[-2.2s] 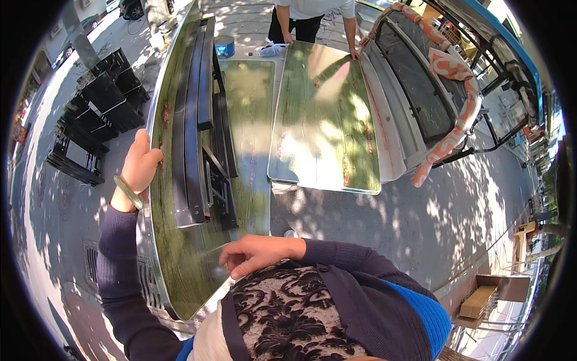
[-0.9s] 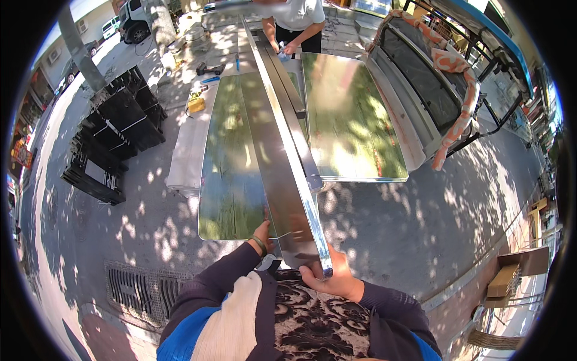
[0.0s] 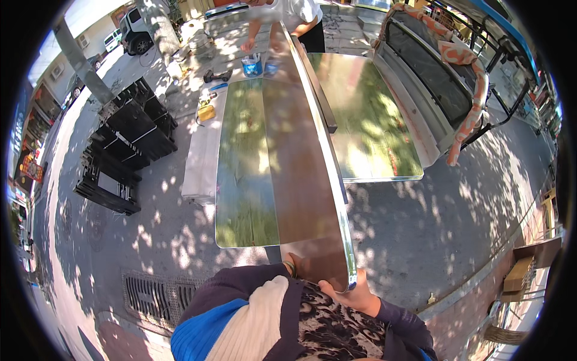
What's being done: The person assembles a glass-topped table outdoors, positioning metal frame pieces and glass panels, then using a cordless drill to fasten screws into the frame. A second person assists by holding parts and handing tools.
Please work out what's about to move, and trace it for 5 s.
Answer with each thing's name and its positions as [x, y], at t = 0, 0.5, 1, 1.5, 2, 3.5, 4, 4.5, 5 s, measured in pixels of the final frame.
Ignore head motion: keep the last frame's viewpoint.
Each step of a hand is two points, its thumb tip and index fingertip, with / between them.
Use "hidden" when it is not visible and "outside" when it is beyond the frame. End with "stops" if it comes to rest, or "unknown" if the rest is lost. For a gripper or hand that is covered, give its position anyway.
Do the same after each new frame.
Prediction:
brown table with folded black legs: [307, 161] [302, 149] [300, 157] [302, 155] [302, 156] [303, 154] [289, 153] [285, 144] [304, 145]
left hand: [307, 245]/[314, 252] [327, 248]/[333, 257] [320, 250]/[326, 259] [315, 248]/[321, 257] [315, 250]/[320, 260] [316, 240]/[322, 253] [264, 241]/[277, 245] [258, 235]/[270, 240] [298, 229]/[314, 237]
right hand: [323, 285]/[334, 287] [332, 282]/[342, 239] [325, 284]/[335, 241] [326, 283]/[332, 251] [328, 284]/[333, 240] [313, 271]/[318, 261] [317, 269]/[316, 236] [303, 263]/[310, 223] [336, 224]/[341, 214]

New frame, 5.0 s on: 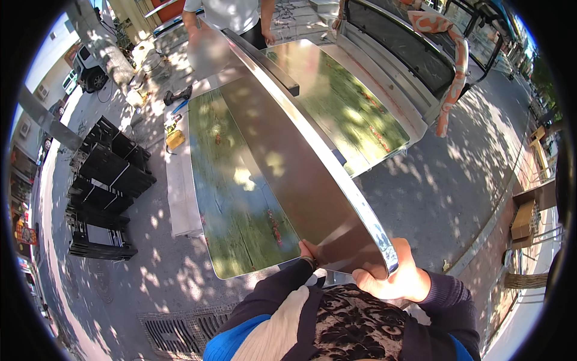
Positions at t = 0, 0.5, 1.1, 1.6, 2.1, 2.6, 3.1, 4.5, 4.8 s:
brown table with folded black legs: [288, 158] [315, 123] [423, 89] [428, 82] [414, 87] [401, 77] [404, 63] [388, 59] [388, 59]
green wood-pattern tabletop: [335, 104] [335, 104] [335, 104] [335, 104] [335, 104] [335, 104] [332, 108] [308, 111] [296, 124]
left hand: [300, 240]/[317, 243] [331, 211]/[346, 215] [387, 156]/[399, 163] [412, 137]/[421, 141] [423, 151]/[425, 146] [417, 139]/[423, 140] [352, 158]/[342, 168] [296, 209]/[299, 219] [278, 236]/[281, 246]
right hand: [359, 270]/[361, 257] [452, 132]/[439, 111] [498, 101]/[492, 81] [483, 93]/[479, 78] [463, 101]/[465, 98] [461, 96]/[461, 94] [456, 108]/[456, 112] [390, 154]/[399, 154] [382, 170]/[390, 172]

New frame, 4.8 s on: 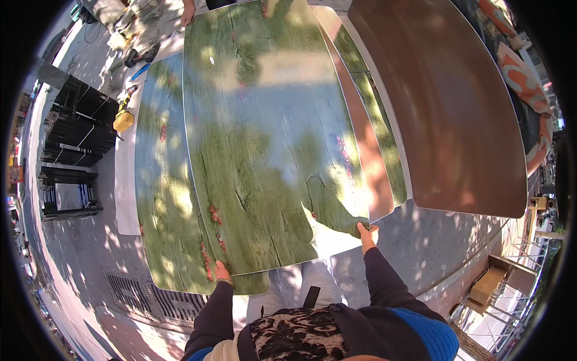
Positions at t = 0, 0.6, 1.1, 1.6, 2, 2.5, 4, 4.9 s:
green wood-pattern tabletop: [266, 131] [226, 163] [222, 164] [211, 174] [195, 189] [202, 178] [184, 204] [175, 202]
brown tabletop panel: [362, 135] [362, 135] [338, 139] [343, 141] [363, 124] [405, 108] [413, 85] [413, 85]
left hand: [217, 259]/[220, 265] [200, 272]/[196, 277] [248, 274]/[266, 271] [227, 284]/[241, 279] [220, 284]/[231, 278] [225, 270]/[236, 268] [182, 279]/[191, 284] [152, 250]/[152, 249]
right hand: [358, 223]/[367, 225] [330, 253]/[331, 262] [348, 242]/[346, 245] [368, 232]/[365, 227] [406, 240]/[405, 234] [417, 264]/[426, 257] [302, 258]/[308, 264] [277, 266]/[281, 265]

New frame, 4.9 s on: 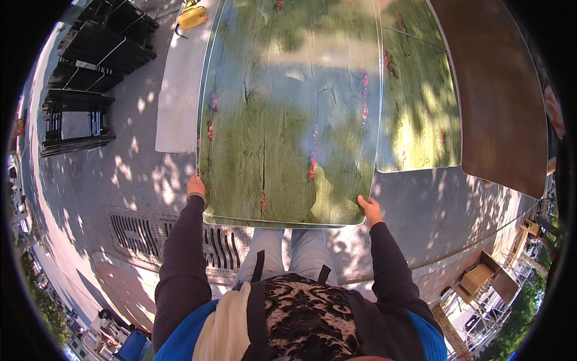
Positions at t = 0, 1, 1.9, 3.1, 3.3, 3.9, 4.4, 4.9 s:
green wood-pattern tabletop: [290, 104] [282, 85] [286, 81] [283, 85] [279, 87] [291, 81] [289, 90] [288, 82]
left hand: [198, 175]/[197, 174] [193, 189]/[197, 191] [206, 212]/[200, 211] [205, 207]/[202, 203] [199, 200]/[198, 198] [212, 142]/[202, 139] [214, 152]/[205, 150] [264, 223]/[262, 226]
right hand: [360, 198]/[359, 199] [349, 194]/[353, 196] [355, 195]/[361, 198] [351, 191]/[359, 200] [348, 196]/[357, 204] [338, 206]/[347, 211] [372, 136]/[388, 129] [341, 237]/[342, 238]

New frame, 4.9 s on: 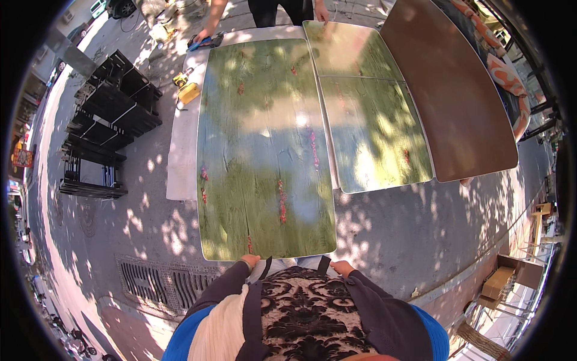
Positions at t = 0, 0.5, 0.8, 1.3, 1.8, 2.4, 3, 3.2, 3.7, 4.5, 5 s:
black metal folding leg frame: hidden hidden hidden hidden hidden [88, 155] [88, 155] [88, 155] [88, 155] [78, 158] [93, 174]
left hand: [260, 256]/[258, 260] [240, 222]/[237, 228] [186, 270]/[186, 276] [178, 254]/[178, 253] [131, 215]/[132, 218] [107, 155]/[108, 158] [94, 142]/[95, 140] [83, 153]/[83, 153] [70, 185]/[68, 186] [86, 154]/[96, 158] [75, 138]/[79, 136]
right hand: [331, 265]/[332, 266] [319, 179]/[320, 179] [239, 215]/[243, 212] [217, 227]/[227, 216] [195, 215]/[202, 215] [164, 147]/[166, 145] [91, 108]/[94, 110] [81, 119]/[83, 121] [74, 160]/[80, 163] [69, 156]/[67, 158] [105, 239]/[104, 243]

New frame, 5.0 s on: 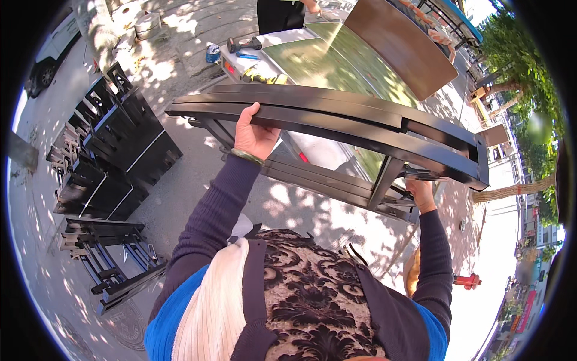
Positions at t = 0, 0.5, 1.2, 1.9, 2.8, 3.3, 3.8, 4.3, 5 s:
black metal folding leg frame: [329, 144] [319, 59] [356, 66] [343, 90] [361, 55] [355, 48] [355, 48] hidden hidden
left hand: [256, 104]/[263, 101] [356, 75]/[355, 72] [338, 50]/[342, 50] [312, 80]/[309, 85] [329, 60]/[331, 65] [278, 128]/[278, 133] [224, 186]/[227, 186] [135, 307]/[135, 311] [108, 307]/[103, 307]
right hand: [407, 178]/[408, 183] [398, 129]/[378, 122] [381, 104]/[383, 102] [361, 128]/[352, 132] [376, 74]/[372, 73] [351, 44]/[346, 43] [293, 110]/[290, 114] [98, 242]/[104, 242] [102, 248]/[104, 247]

